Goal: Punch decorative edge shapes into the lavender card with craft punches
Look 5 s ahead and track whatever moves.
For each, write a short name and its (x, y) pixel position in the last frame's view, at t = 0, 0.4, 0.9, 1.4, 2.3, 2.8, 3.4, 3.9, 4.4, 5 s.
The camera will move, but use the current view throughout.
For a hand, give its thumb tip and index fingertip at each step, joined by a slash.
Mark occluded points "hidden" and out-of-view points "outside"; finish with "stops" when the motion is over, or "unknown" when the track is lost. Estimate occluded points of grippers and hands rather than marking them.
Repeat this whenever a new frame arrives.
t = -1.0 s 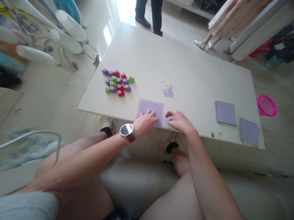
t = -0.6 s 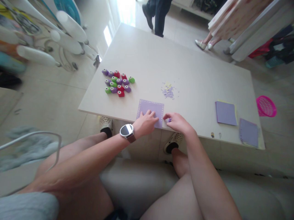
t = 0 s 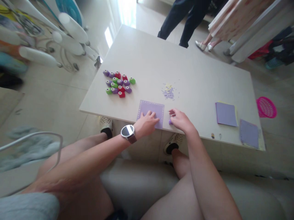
purple craft punch: (170, 122) (170, 122) (170, 122) (170, 122) (170, 122) (161, 112) (157, 111) (193, 119) (194, 120) (196, 121)
left hand: (153, 125)/(157, 123) (153, 125)/(157, 123) (153, 126)/(157, 123) (153, 125)/(157, 123) (153, 127)/(157, 123) (157, 116)/(164, 110) (157, 115)/(163, 109) (147, 112)/(150, 110) (130, 102)/(131, 98) (129, 104)/(133, 106)
right hand: (172, 119)/(168, 113) (171, 117)/(168, 107) (169, 111)/(168, 101) (170, 112)/(167, 106) (171, 124)/(171, 122) (161, 115)/(163, 112) (158, 111)/(161, 109) (193, 120)/(192, 119) (187, 114)/(191, 112) (174, 114)/(174, 113)

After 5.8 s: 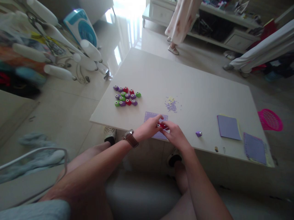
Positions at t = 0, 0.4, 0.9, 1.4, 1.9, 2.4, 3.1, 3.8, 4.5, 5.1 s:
red craft punch: (162, 125) (170, 125) (173, 129) (171, 131) (169, 132) (170, 132) (169, 132) (167, 133) stops
left hand: (162, 128)/(165, 121) (158, 135)/(163, 130) (155, 135)/(161, 136) (156, 135)/(159, 137) (157, 135)/(159, 136) stops
right hand: (162, 130)/(159, 127) (171, 127)/(167, 125) (175, 131)/(171, 131) (173, 134)/(170, 134) (172, 134)/(168, 134) (171, 134)/(168, 135) (171, 134)/(168, 135) (169, 134)/(166, 134) (165, 133)/(166, 133) (166, 133)/(167, 135)

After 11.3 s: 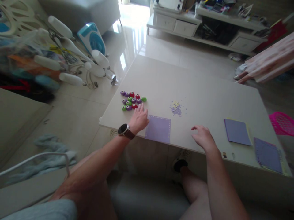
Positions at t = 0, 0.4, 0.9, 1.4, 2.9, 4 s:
purple craft punch: (140, 105) (141, 109) (146, 118) (163, 125) (175, 136) (175, 135)
left hand: (147, 119)/(148, 111) (142, 117)/(145, 114) (145, 119)/(147, 120) (161, 128)/(165, 126) (160, 139)/(166, 137) (160, 138)/(163, 140)
right hand: (195, 135)/(191, 131) (184, 134)/(184, 132) (178, 132)/(178, 131) (173, 134)/(171, 128) (178, 138)/(174, 137) (179, 137)/(174, 136)

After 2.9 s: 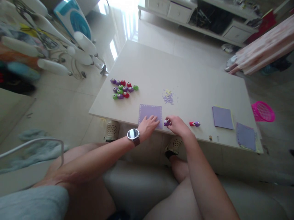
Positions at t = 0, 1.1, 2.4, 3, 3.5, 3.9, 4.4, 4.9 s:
right hand: (170, 125)/(165, 124) (170, 124)/(165, 123) (167, 125)/(163, 125) (167, 125)/(163, 125) (168, 126)/(163, 125) (167, 125)/(163, 125) (166, 126)/(162, 125) (161, 126)/(163, 125)

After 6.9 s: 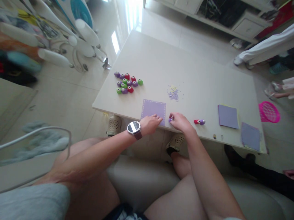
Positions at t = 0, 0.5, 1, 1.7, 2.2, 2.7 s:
purple craft punch: (171, 120) (173, 122) (174, 123) (174, 123) (174, 122) (193, 123)
right hand: (172, 121)/(169, 120) (174, 123)/(169, 122) (174, 123)/(168, 123) (175, 120)/(172, 114) (176, 123)/(173, 121) (194, 124)/(192, 122)

